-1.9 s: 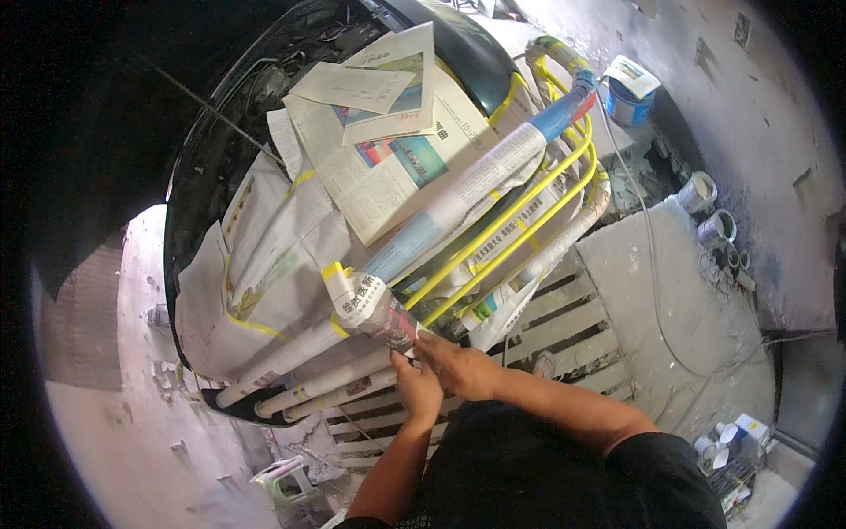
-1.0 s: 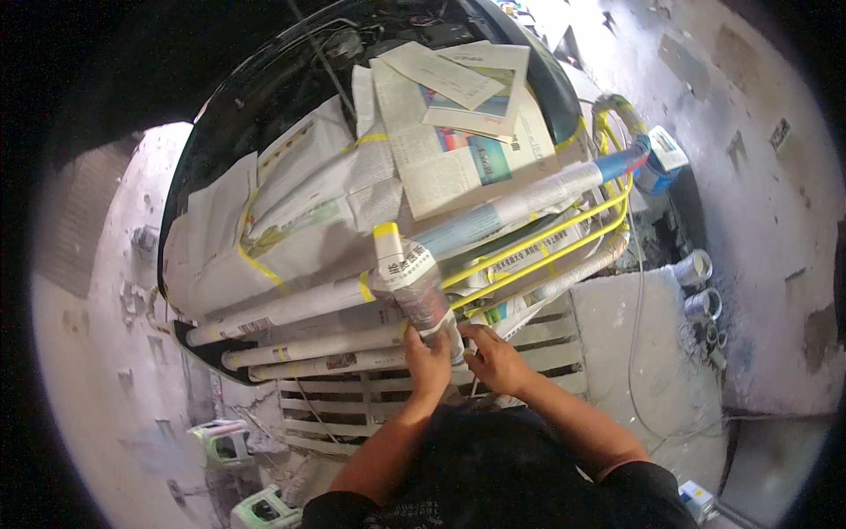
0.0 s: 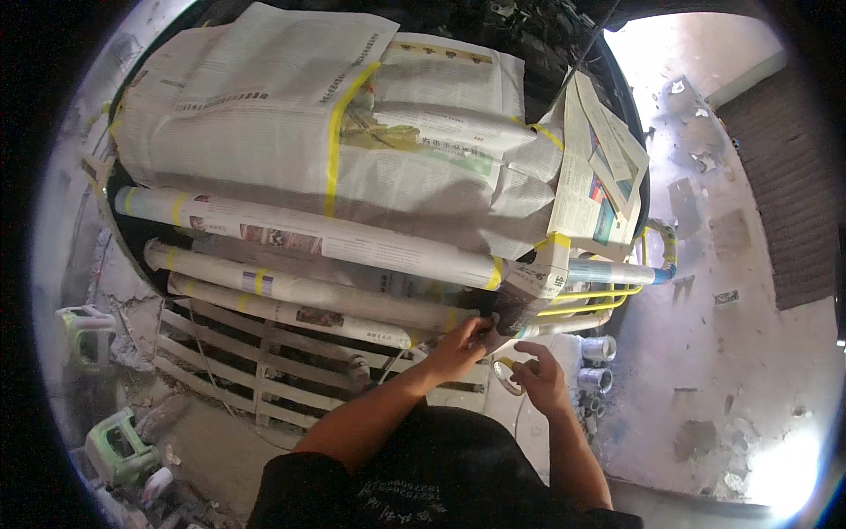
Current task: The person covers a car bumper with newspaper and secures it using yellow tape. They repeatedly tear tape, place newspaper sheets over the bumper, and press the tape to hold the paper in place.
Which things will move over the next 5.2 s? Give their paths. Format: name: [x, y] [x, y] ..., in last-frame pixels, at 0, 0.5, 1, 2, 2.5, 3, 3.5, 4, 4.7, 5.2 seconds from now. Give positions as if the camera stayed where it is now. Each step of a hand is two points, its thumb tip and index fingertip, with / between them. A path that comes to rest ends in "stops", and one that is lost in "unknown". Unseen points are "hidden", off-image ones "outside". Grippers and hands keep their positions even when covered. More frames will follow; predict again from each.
yellow masking tape roll: [509, 377] [508, 379] [489, 373] [508, 364] [541, 377] [546, 341] [529, 324] [535, 335] hidden hidden
left hand: [486, 348]/[488, 323] [485, 348]/[487, 343] [482, 353]/[480, 353] [471, 310]/[465, 307] [470, 303]/[466, 292] [486, 334]/[473, 316] [476, 313]/[461, 302] [482, 314]/[467, 298] [460, 313]/[447, 300] [457, 314]/[445, 294]
right hand: [513, 369]/[518, 349] [500, 379]/[514, 353] [479, 370]/[498, 348] [487, 392]/[476, 367] [522, 410]/[516, 383] [537, 362]/[537, 339] [509, 331]/[509, 316] [512, 350]/[519, 326] [514, 384]/[519, 357] [484, 349]/[483, 308]

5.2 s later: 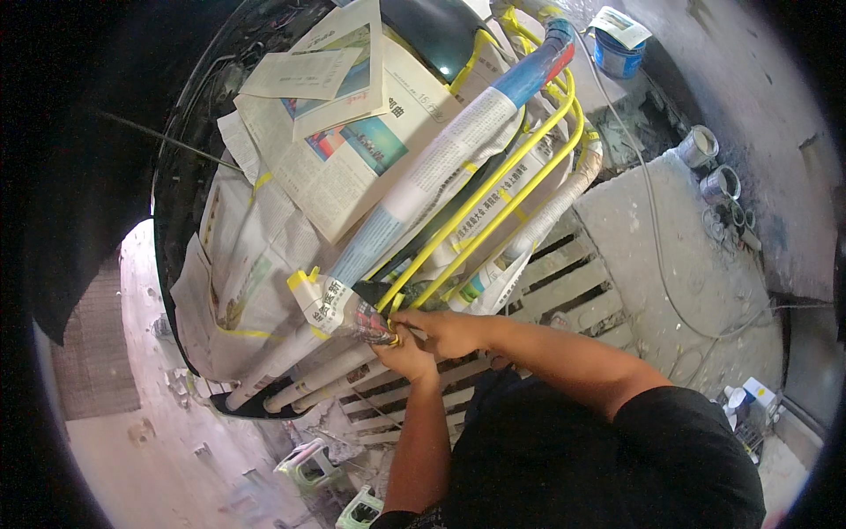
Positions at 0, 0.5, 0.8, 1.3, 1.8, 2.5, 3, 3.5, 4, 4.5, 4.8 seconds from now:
yellow masking tape roll: hidden hidden hidden [441, 316] [506, 355] [478, 386] [475, 385] [457, 388] [460, 388] stops
left hand: [399, 323]/[377, 318] [408, 321]/[387, 314] [412, 326]/[401, 320] [409, 347]/[391, 329] [438, 364]/[431, 348] [468, 391]/[460, 368] [468, 389]/[465, 384] [452, 394]/[444, 381] [458, 396]/[455, 391] stops
right hand: [421, 346]/[391, 316] [421, 330]/[397, 300] [416, 327]/[399, 295] [449, 326]/[424, 289] [511, 364]/[500, 335] [490, 394]/[479, 364] [478, 400]/[464, 374] [464, 398]/[447, 374] [469, 396]/[454, 374] stops

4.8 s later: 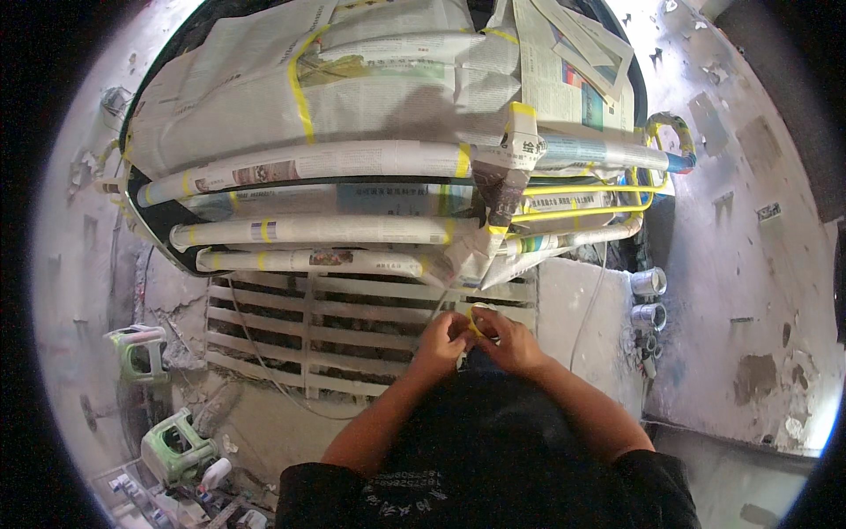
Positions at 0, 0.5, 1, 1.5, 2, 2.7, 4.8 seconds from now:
yellow masking tape roll: [476, 327] [475, 328] [472, 331] [474, 332] [500, 314] [512, 289] [519, 292]
left hand: [468, 333]/[463, 323] [459, 328]/[453, 322] [465, 335]/[457, 331] [461, 326]/[455, 328] [403, 260]/[400, 262] [433, 251]/[417, 239] [458, 282]/[446, 273]
right hand: [481, 339]/[478, 309] [478, 340]/[477, 309] [477, 339]/[473, 310] [473, 338]/[473, 311] [492, 328]/[487, 305] [498, 301]/[498, 281] [491, 302]/[490, 280]

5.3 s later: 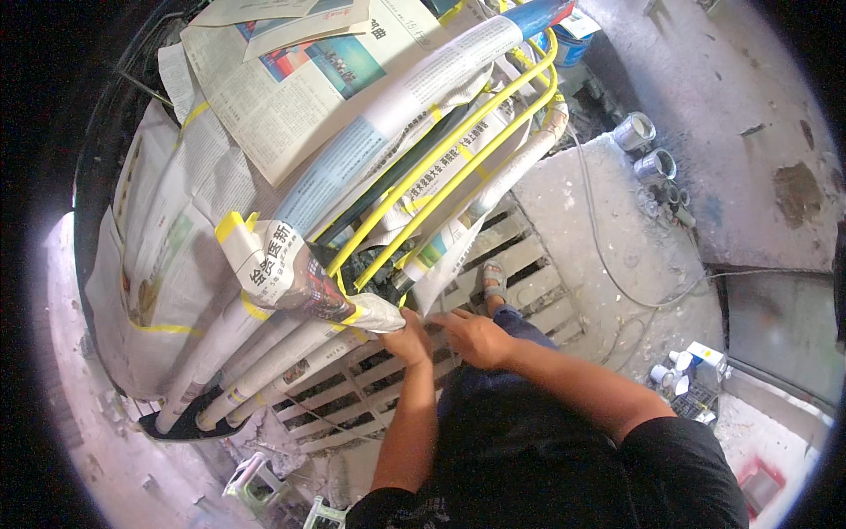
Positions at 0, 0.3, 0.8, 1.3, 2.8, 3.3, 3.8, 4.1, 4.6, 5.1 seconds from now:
long newspaper strip: [251, 9] [251, 9] [251, 9] [251, 9] [251, 9] [251, 9] [251, 9] outside [263, 5] [235, 2]
left hand: [403, 310]/[393, 306] [403, 313]/[395, 313] [405, 323]/[396, 321] [417, 319]/[401, 315] [454, 275]/[416, 264] [458, 270]/[424, 260] [373, 70]/[357, 53] outside [314, 23]/[313, 25] outside
right hand: [453, 338]/[433, 317] [433, 332]/[408, 306] [428, 334]/[401, 314] [432, 327]/[407, 306] [606, 216]/[591, 195] [595, 207]/[586, 190] [588, 201]/[581, 187] [606, 213]/[601, 201] [610, 220]/[608, 210] [611, 215]/[608, 202]

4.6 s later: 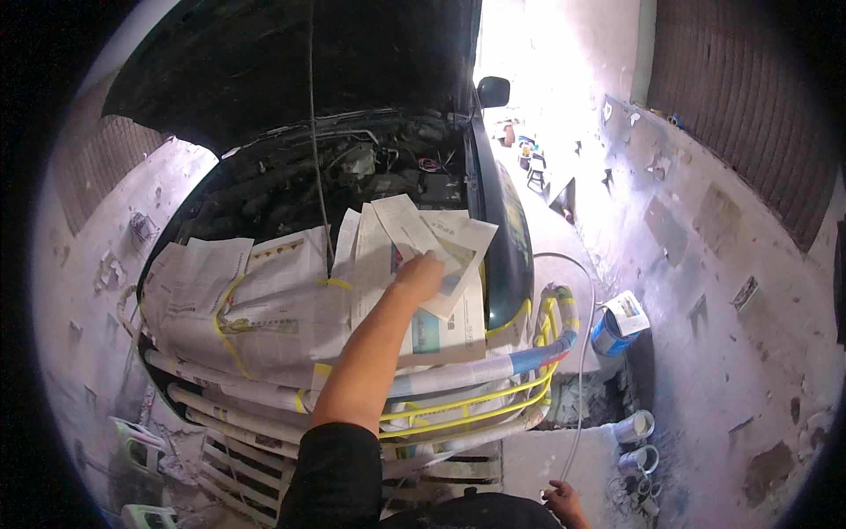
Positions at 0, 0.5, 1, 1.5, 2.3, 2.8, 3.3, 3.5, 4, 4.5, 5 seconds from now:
yellow masking tape roll: [549, 496] [549, 490] [601, 369] [351, 346] [265, 472] [339, 432] [350, 441] [323, 447] [337, 406] [364, 427] [417, 443]
long newspaper strip: [415, 234] [400, 243] [344, 207] [247, 340] [210, 496] [236, 453] [276, 452] [285, 459] [308, 426] [354, 471] [403, 478]
left hand: [432, 274]/[432, 272] [416, 234]/[411, 226] [304, 193]/[309, 160] [108, 338]/[102, 277] unknown
right hand: [546, 492]/[551, 485] [546, 488]/[552, 480] [590, 382]/[600, 351] [331, 382]/[308, 322] [264, 505]/[231, 468] [317, 457]/[300, 418] [348, 476]/[319, 412] [313, 480]/[289, 429] [318, 428]/[315, 388] [367, 457]/[333, 424] [417, 468]/[381, 431]

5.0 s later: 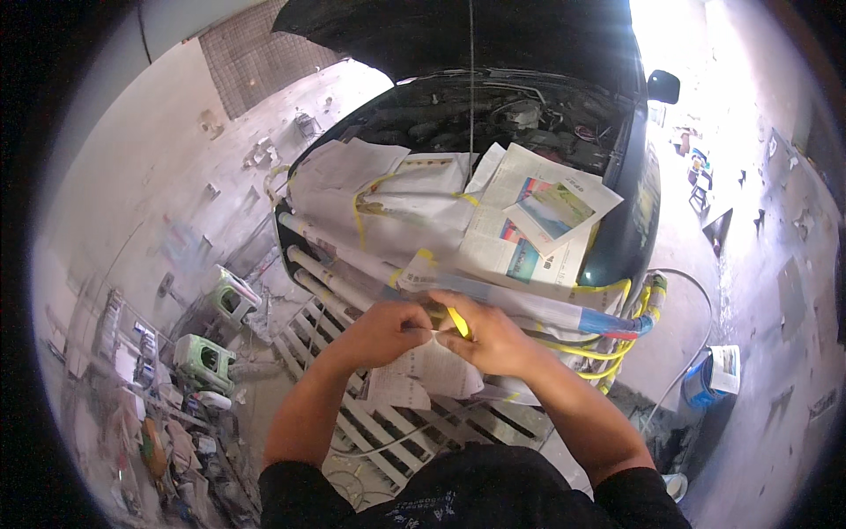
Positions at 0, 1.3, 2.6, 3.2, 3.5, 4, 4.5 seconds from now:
yellow masking tape roll: [457, 321] [702, 306] [606, 407] [568, 418] [556, 409] hidden hidden
long newspaper strip: [436, 366] [651, 304] [552, 416] [513, 420] [503, 413] [476, 390] [474, 382]
left hand: [425, 337]/[423, 331] [512, 153]/[504, 145] [507, 401]/[505, 392] [476, 413]/[475, 407] [473, 407]/[468, 401] [453, 385]/[437, 388] [457, 374]/[435, 372]
right hand: [445, 343]/[435, 296] [682, 293]/[709, 281] [593, 424]/[588, 393] [558, 428]/[555, 408] [549, 418]/[543, 401] [523, 398]/[515, 386] [510, 391]/[506, 379]

